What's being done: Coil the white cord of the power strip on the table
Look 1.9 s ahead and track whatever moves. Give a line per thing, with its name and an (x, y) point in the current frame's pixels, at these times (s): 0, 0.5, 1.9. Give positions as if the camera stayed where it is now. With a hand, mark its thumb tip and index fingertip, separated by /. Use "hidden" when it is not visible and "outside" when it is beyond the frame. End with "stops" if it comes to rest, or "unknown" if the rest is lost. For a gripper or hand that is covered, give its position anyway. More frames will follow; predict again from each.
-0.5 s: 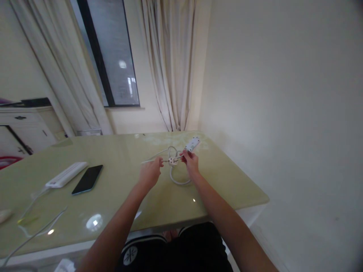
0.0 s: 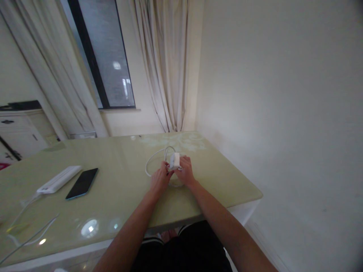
white power strip with cord: (175, 161) (162, 166) (159, 185)
left hand: (173, 168)/(170, 166) (163, 167)/(165, 161) (161, 165)/(164, 165)
right hand: (172, 163)/(173, 165) (166, 169)/(166, 165) (169, 165)/(168, 165)

